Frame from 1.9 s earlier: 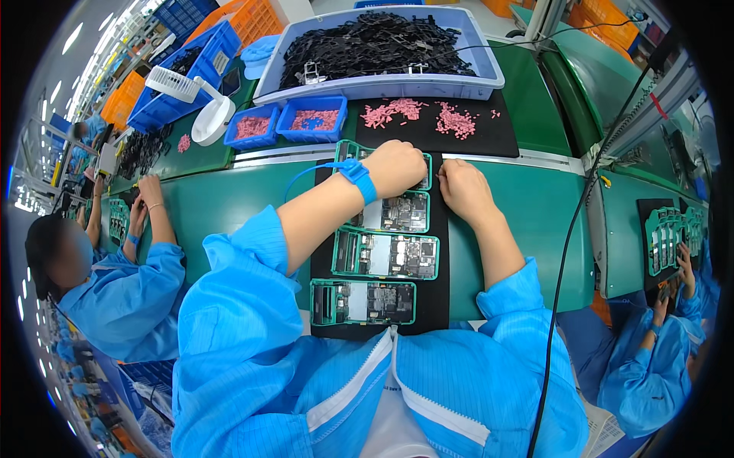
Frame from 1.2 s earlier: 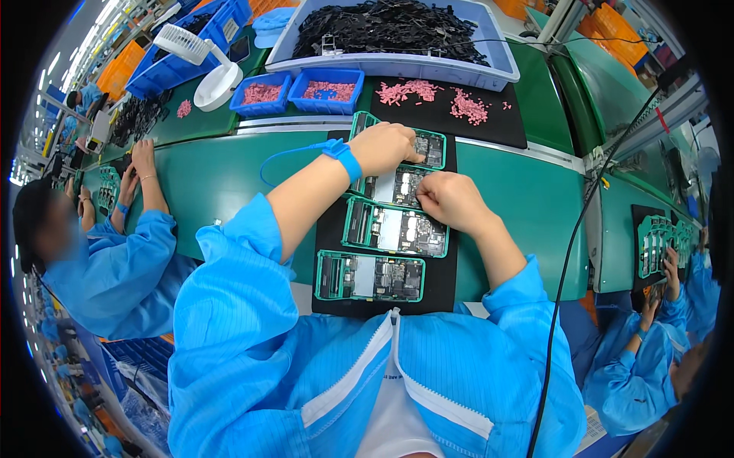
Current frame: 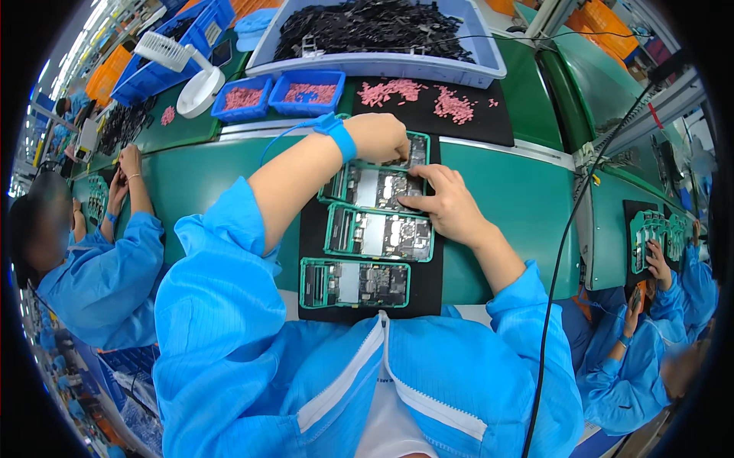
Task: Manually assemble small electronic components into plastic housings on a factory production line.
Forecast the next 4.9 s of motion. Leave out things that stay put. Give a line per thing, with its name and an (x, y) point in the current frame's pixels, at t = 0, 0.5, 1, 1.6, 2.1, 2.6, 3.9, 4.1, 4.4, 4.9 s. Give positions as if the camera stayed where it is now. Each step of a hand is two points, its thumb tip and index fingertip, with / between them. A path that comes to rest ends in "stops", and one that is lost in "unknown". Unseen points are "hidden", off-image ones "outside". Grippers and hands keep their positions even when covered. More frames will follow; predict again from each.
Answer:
left hand: (396, 154)/(401, 154) (441, 110)/(437, 106) (441, 111)/(441, 109) (423, 109)/(422, 107) (407, 131)/(407, 130) (400, 147)/(398, 146) (438, 108)/(434, 105) (439, 106)/(437, 107) (435, 110)/(433, 108) (411, 174)/(408, 171)
right hand: (430, 201)/(408, 192) (472, 117)/(474, 115) (465, 114)/(466, 112) (470, 123)/(471, 122) (468, 135)/(469, 135) (416, 182)/(419, 181) (458, 143)/(457, 138) (470, 123)/(473, 124) (473, 119)/(474, 119) (478, 124)/(477, 126)

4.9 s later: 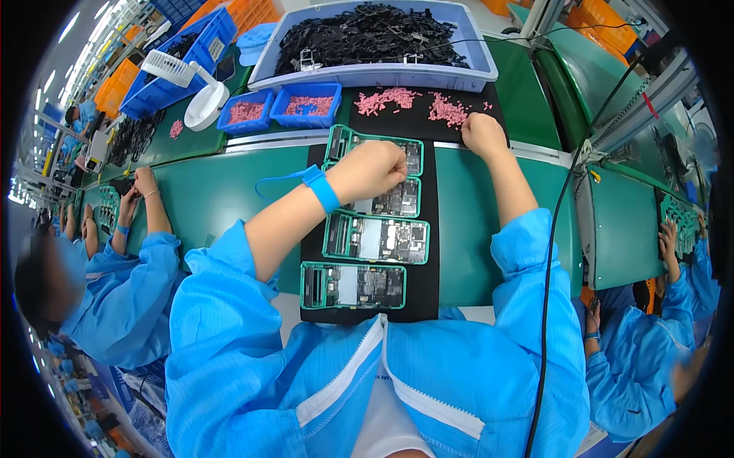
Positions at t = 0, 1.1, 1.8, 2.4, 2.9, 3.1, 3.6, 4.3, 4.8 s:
black tray with four green phone housings: (370, 226) (370, 226) (370, 226) (370, 226) (370, 226) (378, 228) (402, 223) (571, 228) (568, 222)
left hand: (398, 176)/(397, 174) (398, 241)/(394, 239) (313, 160)/(313, 153) (307, 169)/(307, 161) (305, 163)/(303, 156) (303, 160)/(301, 152) (307, 152)/(304, 144) (350, 138)/(346, 139) (445, 118)/(441, 118)
right hand: (469, 126)/(468, 128) (439, 211)/(438, 211) (382, 278)/(382, 276) (378, 286)/(371, 278) (409, 179)/(418, 169) (404, 162)/(429, 158) (463, 176)/(477, 166) (620, 253)/(627, 258) (575, 257)/(587, 250)

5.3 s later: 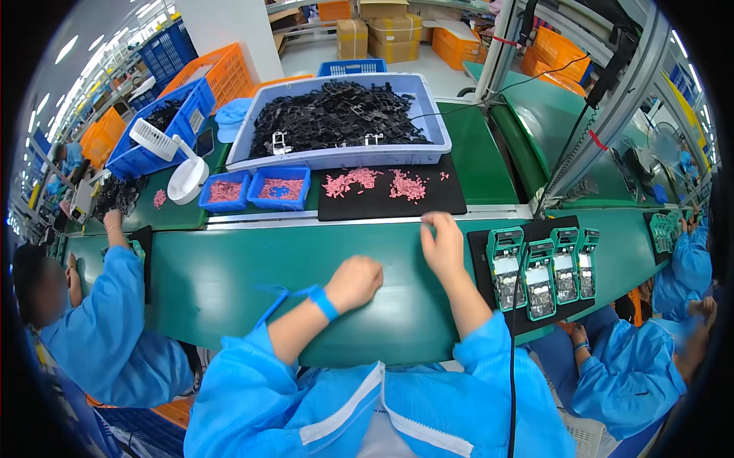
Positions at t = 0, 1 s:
left hand: (378, 280)/(373, 281) outside
right hand: (425, 230)/(427, 222) (372, 280)/(377, 279)

